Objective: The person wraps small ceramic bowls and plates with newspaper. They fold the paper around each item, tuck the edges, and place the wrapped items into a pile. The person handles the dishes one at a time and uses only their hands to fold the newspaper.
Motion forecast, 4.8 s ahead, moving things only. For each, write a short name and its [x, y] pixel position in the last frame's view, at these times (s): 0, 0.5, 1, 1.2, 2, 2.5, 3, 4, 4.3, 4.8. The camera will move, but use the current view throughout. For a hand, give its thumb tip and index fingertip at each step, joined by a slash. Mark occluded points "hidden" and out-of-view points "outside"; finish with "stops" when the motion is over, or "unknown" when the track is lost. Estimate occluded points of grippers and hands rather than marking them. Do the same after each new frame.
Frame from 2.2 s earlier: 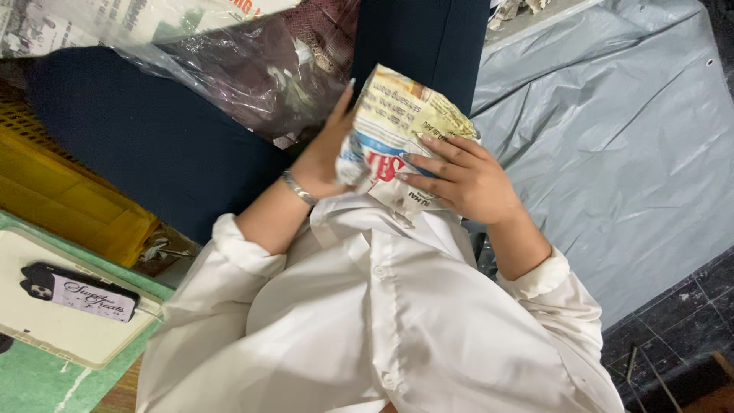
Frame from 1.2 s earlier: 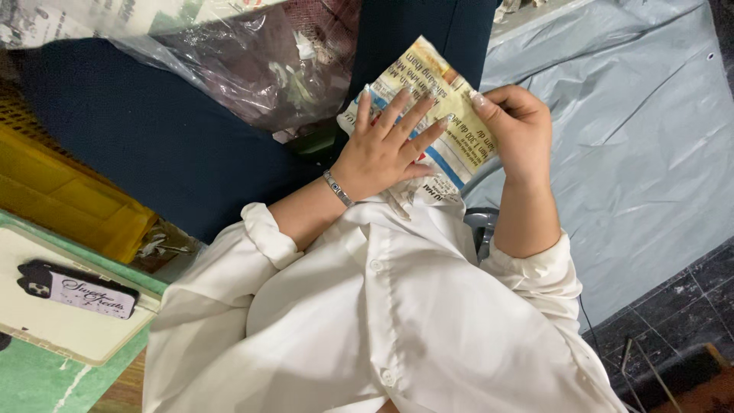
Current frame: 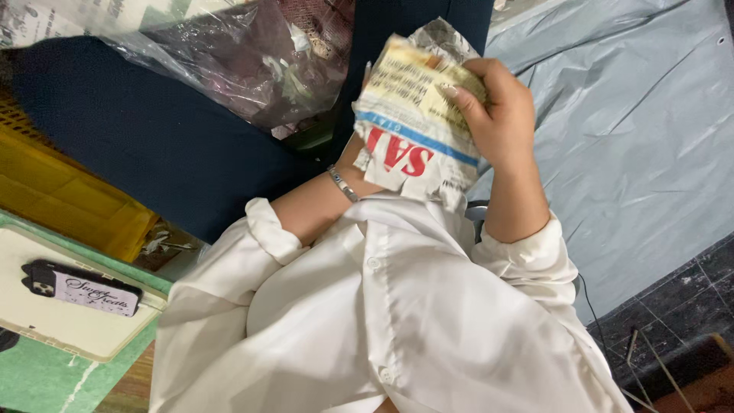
yellowish printed newspaper sheet: [417, 120] [431, 151] [430, 107] [428, 108] [423, 127] [415, 147] [433, 145] [471, 131] [545, 146] [437, 141]
left hand: [444, 153]/[448, 93] [429, 141]/[434, 76] [406, 121]/[380, 53] [404, 113]/[382, 45] [399, 117]/[366, 43] [384, 127]/[397, 118] [427, 189]/[452, 108] [412, 143]/[436, 98] [420, 154]/[444, 108] [421, 150]/[440, 103]
right hand: [449, 89]/[464, 74] [459, 146]/[466, 135] [466, 83]/[478, 79] [462, 93]/[476, 91] [455, 115]/[454, 95] [464, 138]/[451, 125] [456, 122]/[465, 113] [546, 109]/[545, 95] [612, 159]/[648, 118] [477, 130]/[464, 122]

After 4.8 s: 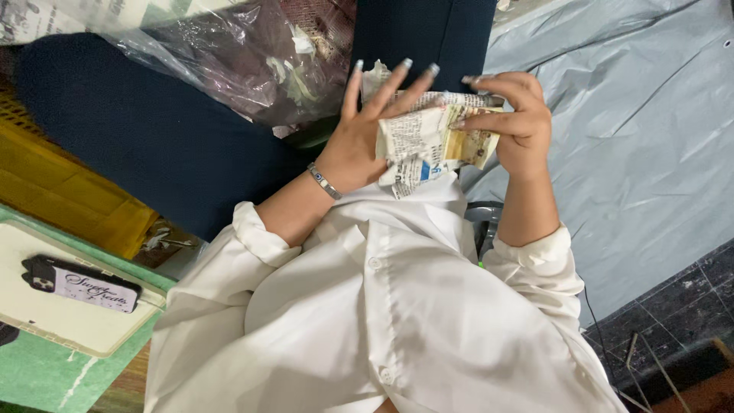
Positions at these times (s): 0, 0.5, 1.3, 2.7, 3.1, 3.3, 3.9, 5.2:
yellowish printed newspaper sheet: [436, 140] [430, 128] [445, 132] [428, 104] [440, 93] [432, 106] [425, 107] [432, 117]
left hand: [420, 149]/[440, 102] [416, 150]/[404, 73] [431, 159]/[451, 105] [389, 114]/[397, 133] [382, 105]/[384, 126] [391, 107]/[385, 125] [404, 111]/[389, 72] [389, 115]/[393, 89]
right hand: [476, 129]/[464, 121] [475, 141]/[463, 137] [514, 101]/[522, 67] [439, 102]/[444, 74] [453, 98]/[449, 79] [449, 102]/[446, 83] [459, 105]/[464, 75] [449, 129]/[447, 95]

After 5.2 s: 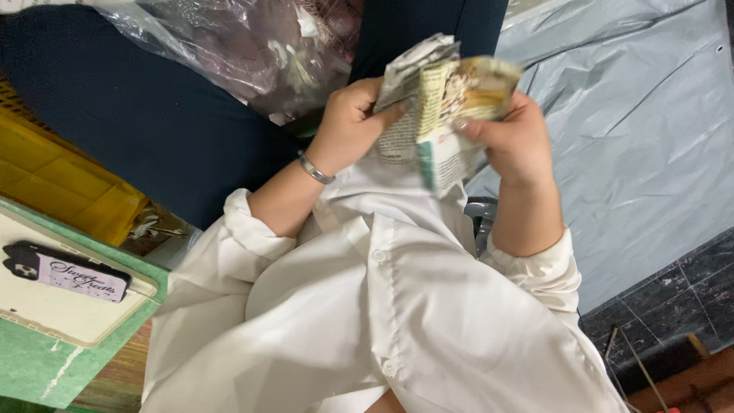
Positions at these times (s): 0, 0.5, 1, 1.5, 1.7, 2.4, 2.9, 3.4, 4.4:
yellowish printed newspaper sheet: [445, 112] [478, 129] [424, 126] [411, 151] [416, 152] [408, 155] [387, 114] [306, 84] outside
left hand: [401, 107]/[407, 82] [380, 135]/[411, 142] [387, 165]/[406, 130] [385, 138]/[388, 137] [400, 138]/[395, 115] [375, 151]/[380, 96] [381, 133]/[373, 64] [292, 64]/[290, 35] outside
right hand: [461, 125]/[461, 91] [497, 119]/[498, 84] [440, 118]/[463, 84] [430, 154]/[412, 144] [461, 157]/[423, 139] [431, 158]/[434, 137] [403, 113]/[412, 90] [332, 99]/[330, 49] outside

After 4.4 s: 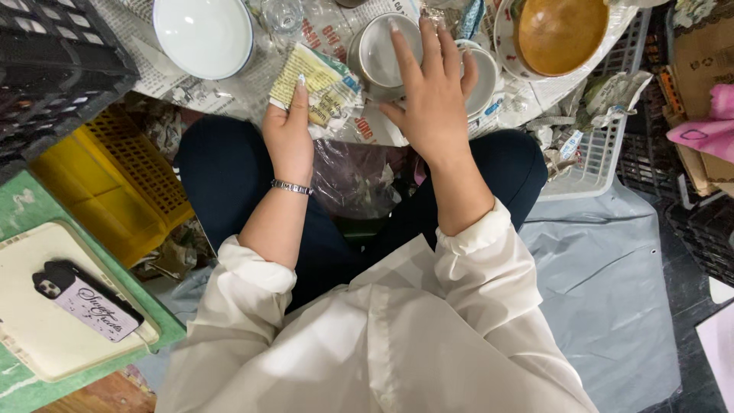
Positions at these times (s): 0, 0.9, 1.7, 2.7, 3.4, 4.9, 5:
yellowish printed newspaper sheet: [318, 92] [342, 64] [348, 66] [348, 64] [354, 60] [348, 54] [344, 55]
small cream-white bowl: [376, 67] [369, 56] [384, 62] [387, 32] [430, 5] [389, 21] [385, 30]
small brown cup with white inside: [392, 50] [399, 36] [410, 28] [402, 10] outside outside outside
left hand: [298, 88]/[303, 79] [343, 62]/[322, 49] [351, 89]/[340, 58] [369, 123]/[357, 65] [367, 126]/[359, 65] [371, 115]/[358, 60] [370, 118]/[350, 61]
right hand: [382, 107]/[400, 33] [386, 81]/[402, 59] [388, 102]/[398, 43] [396, 62]/[402, 46] outside [387, 56]/[404, 54] [373, 79]/[387, 62]

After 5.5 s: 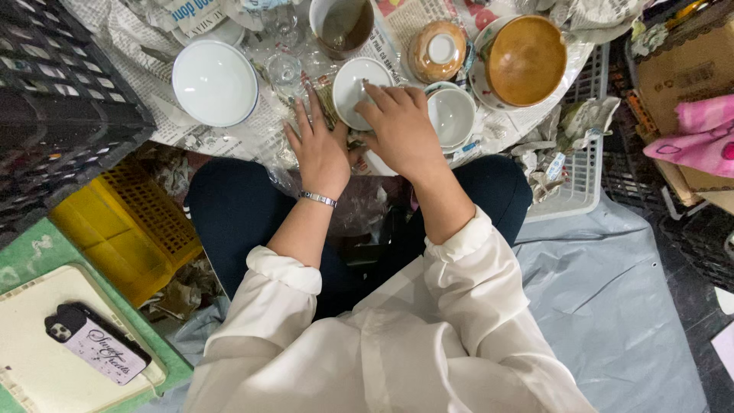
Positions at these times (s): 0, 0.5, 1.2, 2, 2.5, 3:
brown cup nested in a small bowl: [451, 117] [451, 117] [451, 117] [452, 96] [539, 46] [508, 35]
left hand: [361, 150]/[344, 116] [349, 148]/[347, 111] [364, 146]/[343, 103] stops
right hand: [364, 142]/[359, 107] [360, 156]/[352, 109] [411, 152]/[444, 73] [415, 132]/[460, 63] [499, 68]/[572, 17] [503, 100]/[610, 74]

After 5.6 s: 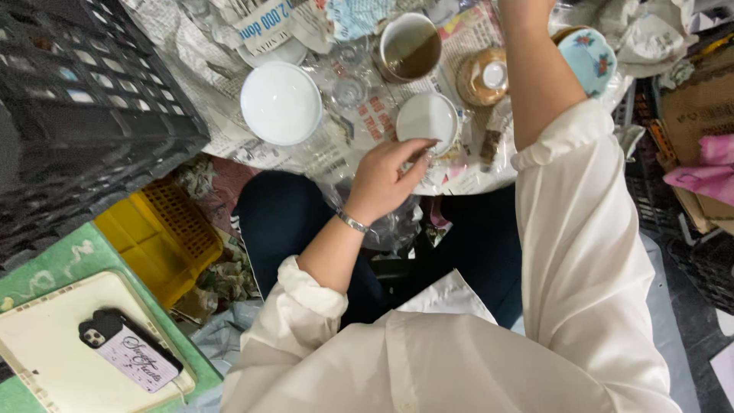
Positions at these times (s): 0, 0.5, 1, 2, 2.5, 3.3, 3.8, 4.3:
newspaper-wrapped bundle of green dishes: hidden [457, 156] [438, 159] [455, 170] [453, 189] [448, 191] [455, 196] [439, 189]
left hand: [427, 159]/[432, 142] [434, 174]/[432, 154] [430, 177]/[417, 134] [419, 170]/[415, 141] [456, 198]/[455, 143] [442, 202]/[452, 152] [431, 223]/[434, 150] [445, 218]/[437, 166]

